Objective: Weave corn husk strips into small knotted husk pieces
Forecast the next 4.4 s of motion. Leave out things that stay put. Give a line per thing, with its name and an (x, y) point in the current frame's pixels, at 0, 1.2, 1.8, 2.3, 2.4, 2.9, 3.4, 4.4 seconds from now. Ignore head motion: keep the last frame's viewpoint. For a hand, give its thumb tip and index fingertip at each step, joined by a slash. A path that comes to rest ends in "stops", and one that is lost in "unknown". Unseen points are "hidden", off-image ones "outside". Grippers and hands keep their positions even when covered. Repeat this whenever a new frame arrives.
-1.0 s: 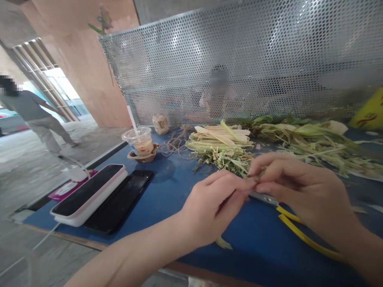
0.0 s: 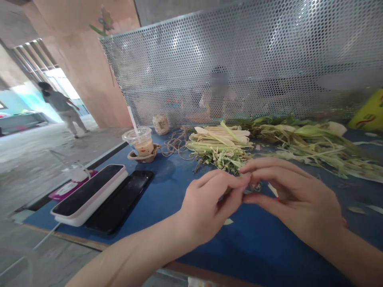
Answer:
knotted green corn husk strips: (228, 222) (234, 178) (244, 174) (243, 170) (242, 172) (245, 176) (248, 174) (242, 171)
left hand: (240, 189)/(248, 188) (237, 182)/(245, 173) (234, 183)/(240, 186) (234, 187)/(239, 189) (236, 188)/(245, 184) (238, 190)/(247, 182) (234, 186)/(252, 182) (232, 179)/(241, 169)
right hand: (245, 190)/(248, 187) (259, 176)/(249, 178) (250, 174)/(245, 179) (243, 177)/(238, 175) (246, 175)/(239, 173) (249, 177)/(248, 184) (249, 172)/(251, 183) (251, 173)/(250, 179)

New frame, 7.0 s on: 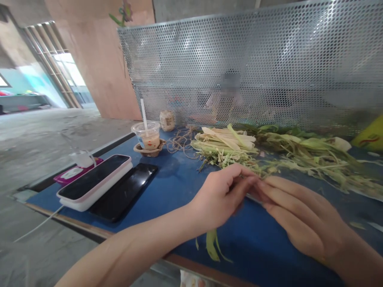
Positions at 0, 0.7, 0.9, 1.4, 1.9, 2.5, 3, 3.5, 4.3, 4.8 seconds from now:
knotted green corn husk strips: (212, 239) (211, 238) (209, 239) (209, 230) (208, 230) (211, 228) (216, 227) (214, 220) (222, 218) (255, 236)
left hand: (254, 178)/(256, 185) (247, 177)/(242, 186) (246, 177)/(242, 184) (239, 167)/(234, 177) (245, 171)/(237, 182) (243, 171)/(237, 182) (245, 171)/(236, 182) (245, 166)/(235, 175) (248, 176)/(248, 176) (253, 202)/(265, 207)
right hand: (269, 206)/(265, 212) (262, 203)/(249, 198) (257, 209)/(245, 207) (253, 193)/(255, 191) (255, 182)/(260, 193) (257, 187)/(259, 201) (253, 192)/(254, 206) (262, 185)/(247, 179) (253, 178)/(250, 169) (259, 197)/(254, 173)

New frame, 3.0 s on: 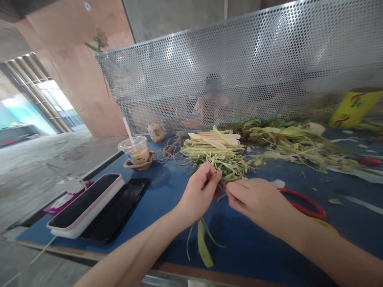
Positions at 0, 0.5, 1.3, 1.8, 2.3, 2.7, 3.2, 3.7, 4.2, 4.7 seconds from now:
knotted green corn husk strips: (201, 230) (198, 223) (206, 219) (232, 231) (244, 245) (245, 250) (226, 230) (211, 228) (216, 229) (218, 228)
left hand: (222, 171)/(216, 183) (221, 167)/(215, 177) (224, 176)/(226, 176) (227, 200)/(237, 202) (236, 212)/(234, 215) (238, 218)/(240, 213) (230, 195)/(224, 199) (231, 192)/(225, 198) (229, 193)/(226, 194) (230, 195)/(231, 198)
right hand: (232, 189)/(236, 202) (238, 182)/(225, 178) (231, 176)/(227, 168) (235, 194)/(229, 172) (237, 212)/(224, 175) (239, 219)/(220, 182) (234, 203)/(226, 179) (230, 189)/(227, 187) (229, 191)/(229, 189) (230, 190)/(230, 188)

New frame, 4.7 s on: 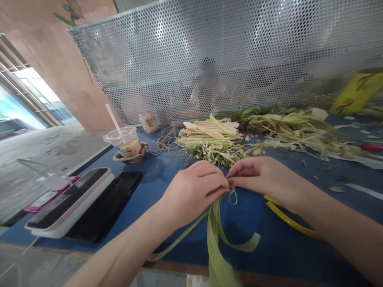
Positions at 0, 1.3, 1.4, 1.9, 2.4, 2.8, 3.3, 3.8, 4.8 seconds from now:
knotted green corn husk strips: (214, 225) (217, 225) (218, 226) (215, 221) (221, 218) (224, 219) (242, 237) (243, 239) (232, 224)
left hand: (228, 188)/(229, 191) (231, 185)/(227, 150) (234, 188)/(224, 143) (227, 173)/(215, 145) (227, 181)/(210, 140) (225, 176)/(211, 136) (232, 200)/(195, 120) (237, 203)/(196, 121) (225, 183)/(208, 122)
right hand: (227, 182)/(228, 181) (229, 184)/(234, 179) (230, 183)/(232, 176) (229, 181)/(228, 170) (231, 175)/(231, 164) (231, 177)/(230, 163) (232, 194)/(223, 167) (232, 198)/(222, 166) (231, 179)/(234, 172)

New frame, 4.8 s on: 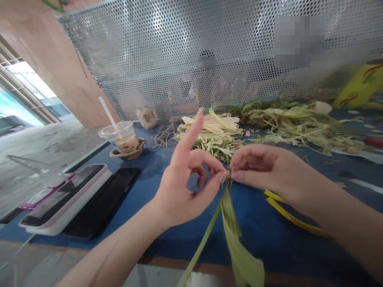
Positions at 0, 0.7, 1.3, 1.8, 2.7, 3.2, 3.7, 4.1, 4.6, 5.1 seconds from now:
knotted green corn husk strips: (231, 223) (224, 217) (228, 219) (230, 220) (237, 218) (244, 217) (246, 218) (238, 219) (238, 221) (241, 217)
left hand: (224, 180)/(206, 112) (225, 173)/(188, 113) (227, 173)/(198, 125) (226, 175)/(197, 122) (230, 178)/(227, 132) (230, 186)/(227, 132) (223, 177)/(215, 125) (236, 186)/(207, 122) (224, 186)/(229, 140) (246, 220)/(261, 209)
right hand: (230, 175)/(234, 168) (230, 171)/(234, 162) (229, 171)/(232, 165) (227, 171)/(231, 165) (227, 170)/(233, 163) (232, 171)/(235, 164) (237, 173)/(244, 163) (233, 172)/(245, 165) (229, 174)/(235, 166) (231, 177)/(240, 173)

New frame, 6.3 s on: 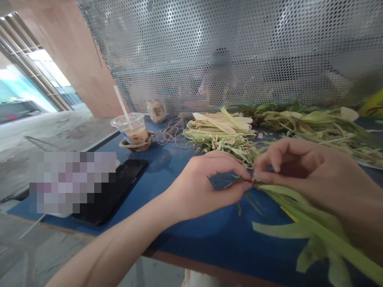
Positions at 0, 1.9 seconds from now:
knotted green corn husk strips: (299, 211) (274, 216)
right hand: (255, 179)/(281, 171) (267, 184)/(281, 183)

